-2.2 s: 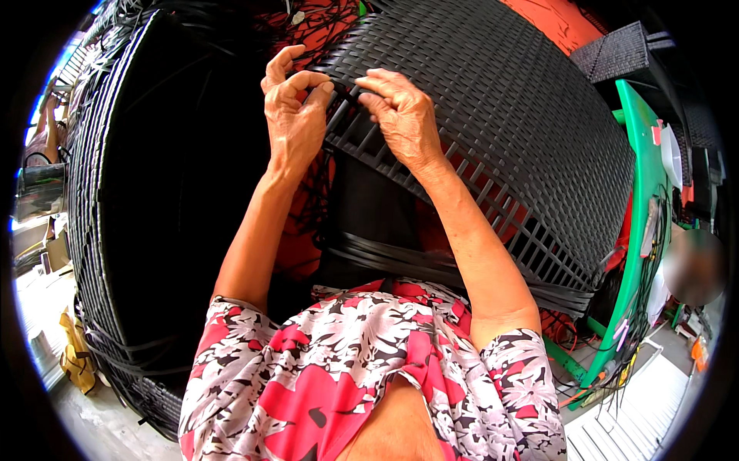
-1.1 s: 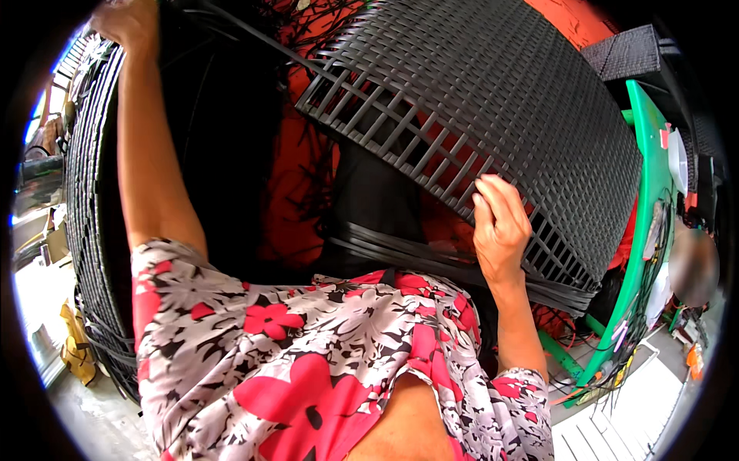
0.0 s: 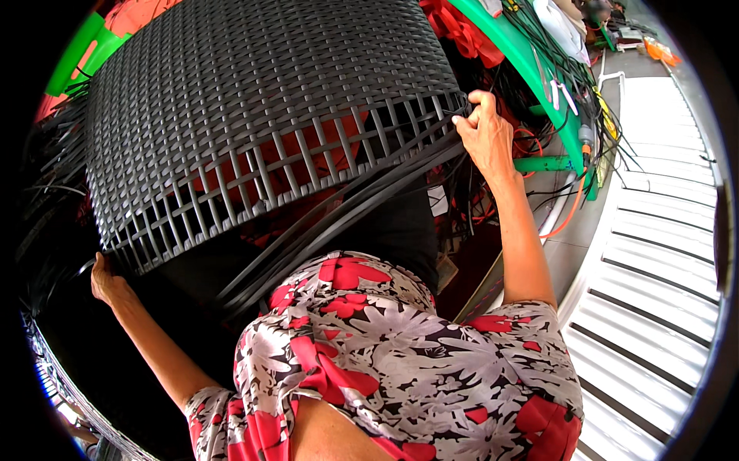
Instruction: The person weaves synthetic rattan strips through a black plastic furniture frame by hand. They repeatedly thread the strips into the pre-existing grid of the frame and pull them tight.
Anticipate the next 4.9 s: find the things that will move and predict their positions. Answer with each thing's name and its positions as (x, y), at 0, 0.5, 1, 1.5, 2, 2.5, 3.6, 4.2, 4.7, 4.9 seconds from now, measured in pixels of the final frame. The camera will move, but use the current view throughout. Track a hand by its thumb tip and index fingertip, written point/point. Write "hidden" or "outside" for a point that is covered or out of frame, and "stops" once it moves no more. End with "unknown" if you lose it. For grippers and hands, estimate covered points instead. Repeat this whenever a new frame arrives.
black woven rattan furniture frame: (266, 98) (266, 98) (266, 98) (266, 98) (266, 98) (266, 98) (226, 47) (237, 82) (232, 102) (228, 103)
black synthetic rattan strip: (237, 181) (239, 180) (240, 174) (243, 174) (226, 175) (184, 196) (203, 115) (190, 177) stops
left hand: (96, 251)/(100, 254) (97, 249)/(100, 251) (101, 239)/(105, 239) (73, 258)/(75, 259) (83, 245)/(85, 248) (106, 260)/(115, 262) (81, 231)/(87, 234) (116, 250)/(116, 251) (93, 240)/(102, 241) (93, 239)/(97, 238)
right hand: (457, 119)/(469, 108) (459, 115)/(451, 102) (453, 98)/(458, 99) (454, 102)/(453, 94) (376, 125)/(369, 113) (284, 175)/(271, 146) (493, 68)/(458, 78) (507, 92)/(484, 91) (508, 96)/(488, 94) (510, 94)/(491, 92)

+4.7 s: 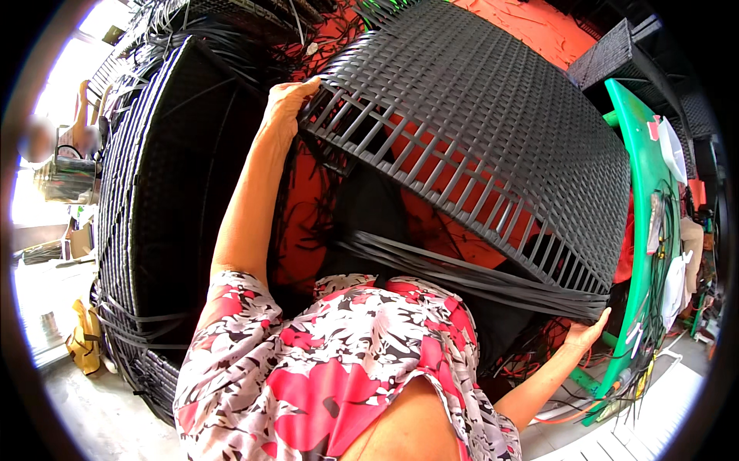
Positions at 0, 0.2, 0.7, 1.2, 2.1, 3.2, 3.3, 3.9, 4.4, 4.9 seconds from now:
black synthetic rattan strip: (421, 145) (421, 144) (420, 145) (418, 146) (347, 107) (344, 102) (346, 100) (404, 132) (417, 134) (421, 146)
left hand: (317, 78)/(319, 88) (315, 77)/(316, 81) (313, 73)/(312, 77) (315, 74)/(314, 82) (316, 75)/(318, 82) (319, 76)/(323, 84) (319, 76)/(322, 84) (310, 73)/(313, 81) (304, 74)/(306, 80) (287, 68)/(291, 75)
right hand: (611, 310)/(600, 298) (614, 310)/(603, 299) (615, 317)/(604, 308) (617, 315)/(623, 317) (358, 136)/(361, 99) (358, 108)/(352, 84) (360, 104)/(352, 83) (429, 147)/(430, 111) (488, 146)/(499, 123) (503, 175)/(513, 156)

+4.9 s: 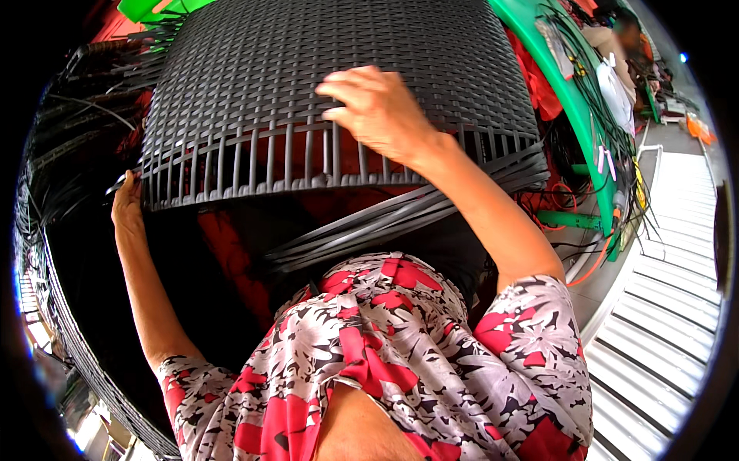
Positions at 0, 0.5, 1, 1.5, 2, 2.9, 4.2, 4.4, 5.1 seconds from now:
black woven rattan furniture frame: (335, 69) (335, 69) (335, 69) (303, 68) (319, 64) (314, 60) (304, 81) (314, 87) (321, 101)
left hand: (127, 169)/(134, 170) (282, 133)/(279, 117) (210, 143)/(184, 145) (196, 173)/(201, 168) (205, 151)/(226, 149) (246, 168)/(254, 173) (171, 167)/(180, 167) (175, 157)/(181, 159) (177, 174)/(187, 170)
right hand: (328, 114)/(325, 88) (412, 129)/(407, 107) (405, 122)/(407, 114) (430, 63)/(444, 56) (517, 64)/(528, 54) (520, 101)/(515, 90) (474, 202)/(455, 197) (476, 208)/(457, 202) (470, 211)/(482, 176)

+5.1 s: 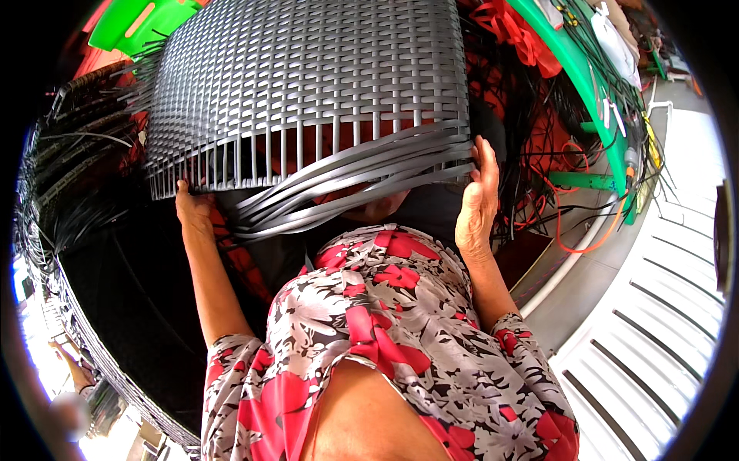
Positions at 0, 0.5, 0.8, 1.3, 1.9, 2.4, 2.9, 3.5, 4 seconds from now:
black woven rattan furniture frame: (312, 86) (317, 74) (321, 63) (310, 59) stops
black synthetic rattan strip: hidden hidden (403, 104) (395, 98) (323, 2) (559, 133) (537, 190) (554, 185) (509, 99)
left hand: (180, 180)/(190, 174) (187, 164)/(169, 169) (373, 108)/(371, 102) (344, 104)/(330, 118) (163, 107)/(169, 128) (471, 187)/(466, 185) (349, 200)/(349, 198) (346, 218)/(347, 225) (357, 242)/(352, 240)
right hand: (468, 179)/(481, 141) (450, 161)/(477, 129) (457, 158)/(482, 129) (497, 53)/(483, 41) (579, 28)/(561, 23) (496, 184)/(497, 153) (559, 200)/(558, 205) (593, 189)/(590, 193) (511, 215)/(516, 195)

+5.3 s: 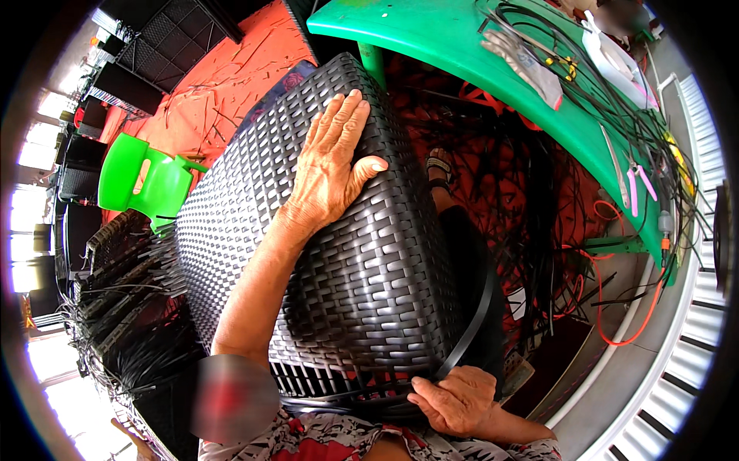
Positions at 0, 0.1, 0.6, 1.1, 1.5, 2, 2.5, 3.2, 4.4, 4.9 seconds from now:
black synthetic rattan strip: (468, 337) (465, 335) (461, 325) (474, 330) (493, 343) (485, 344) (465, 365) (452, 337) (421, 344) (374, 359)
left hand: (392, 167)/(364, 101) (390, 167)/(362, 105) (383, 183)/(347, 119) (309, 255)/(310, 218) (374, 443)/(383, 436) (418, 432)/(426, 434) (403, 367)/(412, 354) (425, 345)/(423, 335) (396, 343)/(399, 332) (368, 364)/(366, 366)
right hand: (407, 396)/(416, 381) (408, 396)/(415, 381) (408, 393)/(416, 379) (418, 376)/(427, 370) (451, 440)/(458, 440) (452, 432)/(452, 426) (491, 371)/(489, 366) (466, 339)/(470, 339) (429, 356)/(440, 354) (395, 362)/(385, 352)

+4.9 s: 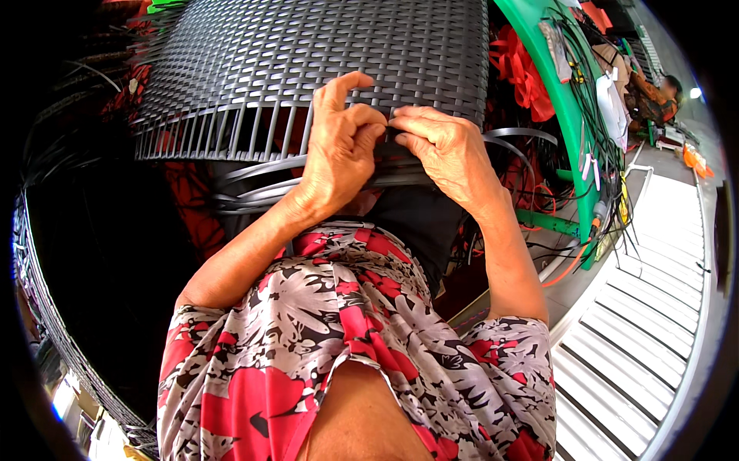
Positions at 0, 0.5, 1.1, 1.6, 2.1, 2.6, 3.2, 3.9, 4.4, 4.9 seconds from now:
black synthetic rattan strip: (389, 123) (383, 130) (375, 121) (349, 120) (315, 118) (311, 119) (282, 118) (240, 112) (253, 115) (247, 111)
left hand: (376, 129)/(381, 124) (362, 138)/(367, 128) (360, 137)/(361, 131) (324, 136)/(333, 123) (310, 132)/(312, 123) (293, 131)/(302, 119) (264, 131)/(268, 115) (229, 113)/(228, 108) (235, 120)/(236, 112) (235, 125)/(239, 113)
right hand: (408, 135)/(403, 120) (402, 127)/(405, 129) (392, 114)/(388, 108) (365, 123)/(371, 123) (330, 114)/(323, 104) (314, 120)/(320, 120) (285, 119)/(297, 121) (246, 114)/(253, 116) (254, 114)/(259, 115) (249, 110)/(249, 100)

